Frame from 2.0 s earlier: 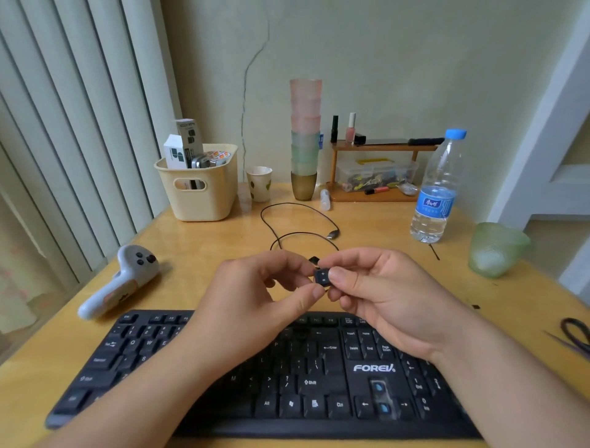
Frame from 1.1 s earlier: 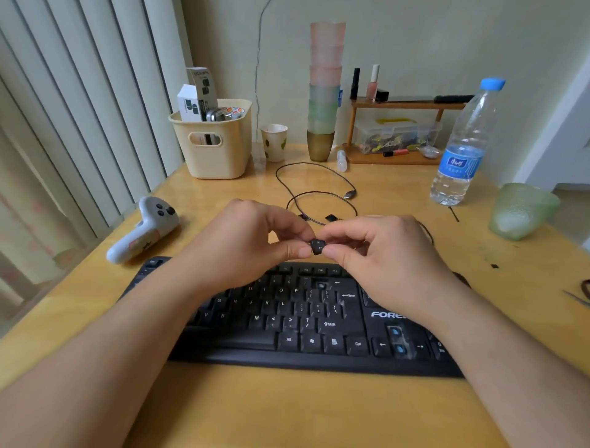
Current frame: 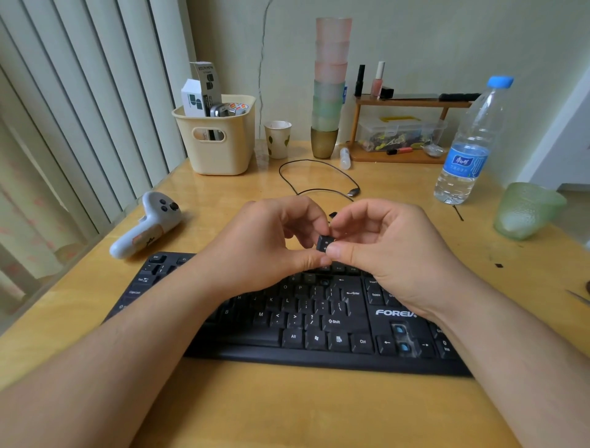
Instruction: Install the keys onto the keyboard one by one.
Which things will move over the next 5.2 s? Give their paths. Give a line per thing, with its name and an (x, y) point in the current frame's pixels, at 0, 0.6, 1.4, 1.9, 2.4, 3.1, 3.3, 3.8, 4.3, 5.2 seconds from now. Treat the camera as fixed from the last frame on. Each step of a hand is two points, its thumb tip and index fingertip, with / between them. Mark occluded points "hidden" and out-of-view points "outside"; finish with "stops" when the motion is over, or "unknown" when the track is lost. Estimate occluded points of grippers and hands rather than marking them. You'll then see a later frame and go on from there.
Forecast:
black keycap: (324, 243) (325, 239) (328, 244) (326, 262) (324, 279) stops
left hand: (329, 263)/(324, 238) (319, 242)/(329, 228) (322, 247)/(325, 227) (314, 251)/(324, 235) (301, 247)/(316, 231) (310, 257)/(323, 238) (309, 258)/(322, 239) (315, 261)/(325, 243) (322, 259)/(326, 240) (323, 240)/(312, 229)
right hand: (328, 256)/(333, 227) (325, 250)/(317, 231) (334, 247)/(327, 239) (326, 255)/(326, 256) (322, 270)/(323, 277) (317, 271)/(326, 269) (319, 268)/(322, 277) (318, 272)/(329, 278) (338, 234)/(351, 237) (360, 246)/(360, 244)

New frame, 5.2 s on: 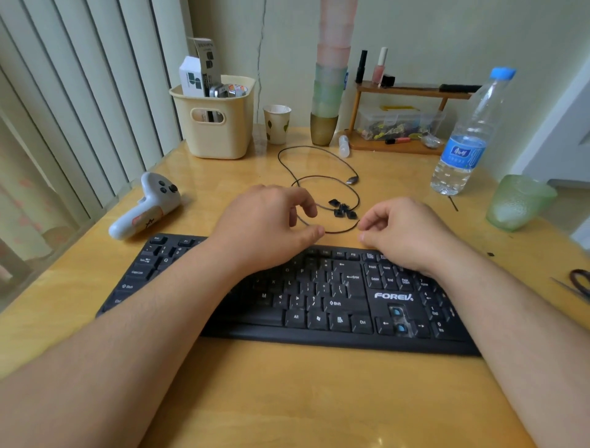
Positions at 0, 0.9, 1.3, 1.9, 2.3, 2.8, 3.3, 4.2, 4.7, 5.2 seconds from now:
black arrow keycap: hidden (342, 221) (343, 223) (344, 240) (345, 238) (347, 230) (350, 236) (401, 329) (403, 332) (406, 336)
left hand: (325, 226)/(314, 215) (341, 234)/(338, 216) (347, 242)/(338, 218) (349, 258)/(332, 235) (349, 262)/(333, 226) (334, 227)/(332, 203) (346, 239)/(340, 203) (363, 282)/(379, 255) (373, 301)/(389, 298) (374, 303)/(388, 297)
right hand: (360, 233)/(360, 231) (347, 225)/(344, 219) (344, 223)/(344, 214) (347, 252)/(343, 234) (346, 245)/(344, 230) (349, 244)/(340, 221) (352, 232)/(351, 232) (395, 316)/(401, 322) stops

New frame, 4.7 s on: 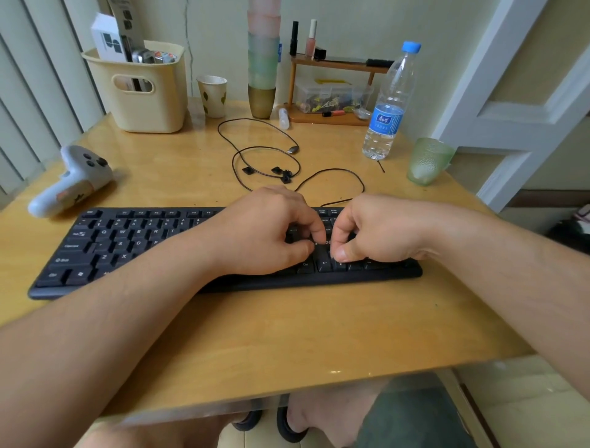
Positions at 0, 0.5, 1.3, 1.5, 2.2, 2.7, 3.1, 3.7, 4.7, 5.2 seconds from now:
black arrow keycap: (286, 179) (286, 179) (286, 179) (286, 179) (286, 170) (295, 181) (294, 178) (295, 184) (336, 227) (334, 251)
left hand: (313, 245)/(326, 240) (314, 246)/(326, 240) (327, 256)/(345, 245) (336, 274)/(351, 258) (264, 195)/(277, 193) (294, 198)/(283, 189) (292, 197)/(282, 179) (299, 202)/(287, 181) (311, 230)/(318, 224) (307, 241)/(323, 239)
right hand: (331, 255)/(333, 259) (332, 258)/(335, 259) (335, 223)/(360, 219) (324, 200)/(345, 198) (277, 181)/(278, 180) (288, 180)/(289, 183) (296, 182)/(289, 177) (297, 188)/(292, 183) (330, 228)/(332, 225) (330, 246)/(335, 248)

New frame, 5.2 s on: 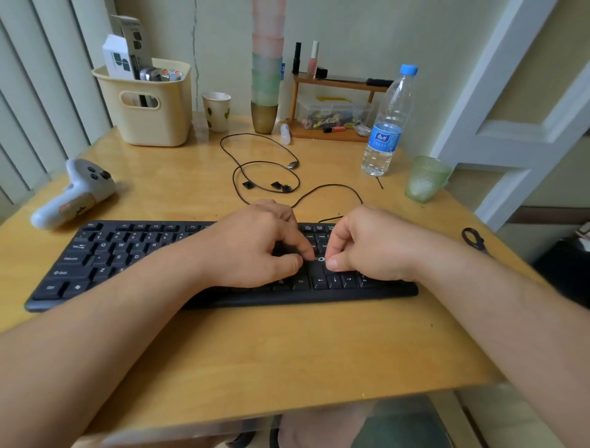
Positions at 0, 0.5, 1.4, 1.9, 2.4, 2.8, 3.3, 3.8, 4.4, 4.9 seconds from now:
black keycap: (287, 188) (287, 188) (287, 188) (287, 188) (287, 188) (287, 188) (281, 189) (332, 205) (353, 196) (353, 196)
left hand: (303, 258)/(319, 256) (309, 267)/(326, 261) (310, 268)/(329, 261) (317, 270)/(338, 260) (327, 269)/(338, 263) (286, 210)/(287, 213) (293, 215)/(293, 217) (312, 216)/(315, 210) (352, 216)/(342, 196) (356, 210)/(348, 193)
right hand: (326, 263)/(331, 265) (325, 268)/(337, 259) (328, 262)/(340, 254) (339, 221)/(360, 216) (315, 201)/(325, 202) (279, 175)/(264, 170) (277, 194)/(275, 188) (328, 210)/(318, 206) (343, 190)/(335, 175) (348, 189)/(348, 176)

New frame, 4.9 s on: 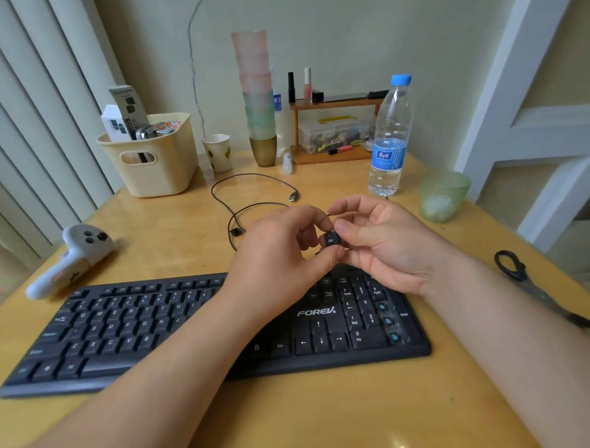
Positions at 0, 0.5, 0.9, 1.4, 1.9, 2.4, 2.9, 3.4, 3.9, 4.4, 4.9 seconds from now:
black keycap: (332, 239) (331, 240) (352, 256) (399, 336) stops
left hand: (342, 253)/(330, 234) (347, 252)/(335, 236) (368, 274)/(338, 253) (362, 287)/(365, 271) (374, 339)/(357, 320) (375, 340)/(360, 320) (376, 342)/(361, 320) (376, 332)/(358, 320) (331, 287)/(314, 284) (277, 246)/(269, 248) (318, 252)/(305, 241)
right hand: (332, 228)/(329, 215) (336, 239)/(337, 232) (354, 257)/(353, 253) (393, 323)/(400, 324) (393, 319)/(397, 323) (386, 323)/(390, 328) (388, 333)/(403, 321) (388, 334)/(405, 319) (309, 240)/(311, 239) (309, 257)/(313, 251) (316, 236)/(309, 227)

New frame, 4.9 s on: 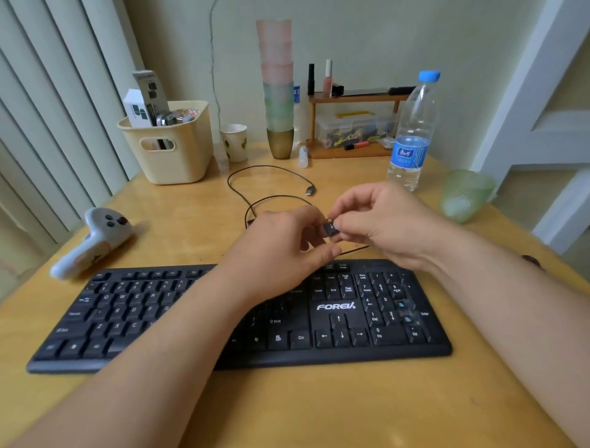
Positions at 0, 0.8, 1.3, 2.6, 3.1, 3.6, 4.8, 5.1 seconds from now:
black keycap: (330, 227) (348, 235) (353, 237) (402, 300) (401, 305) (404, 308) stops
left hand: (340, 247)/(326, 236) (344, 242)/(343, 228) (353, 250)/(341, 236) (371, 276)/(373, 268) (374, 291)/(383, 279) (375, 295)/(384, 285) (391, 306)/(414, 293) (387, 301)/(409, 293)
right hand: (337, 231)/(332, 222) (351, 240)/(348, 220) (356, 237)/(351, 226) (399, 297)/(402, 295) (398, 299)/(400, 301) (400, 299)/(407, 293) (405, 284)/(426, 274) (398, 300)/(423, 284)

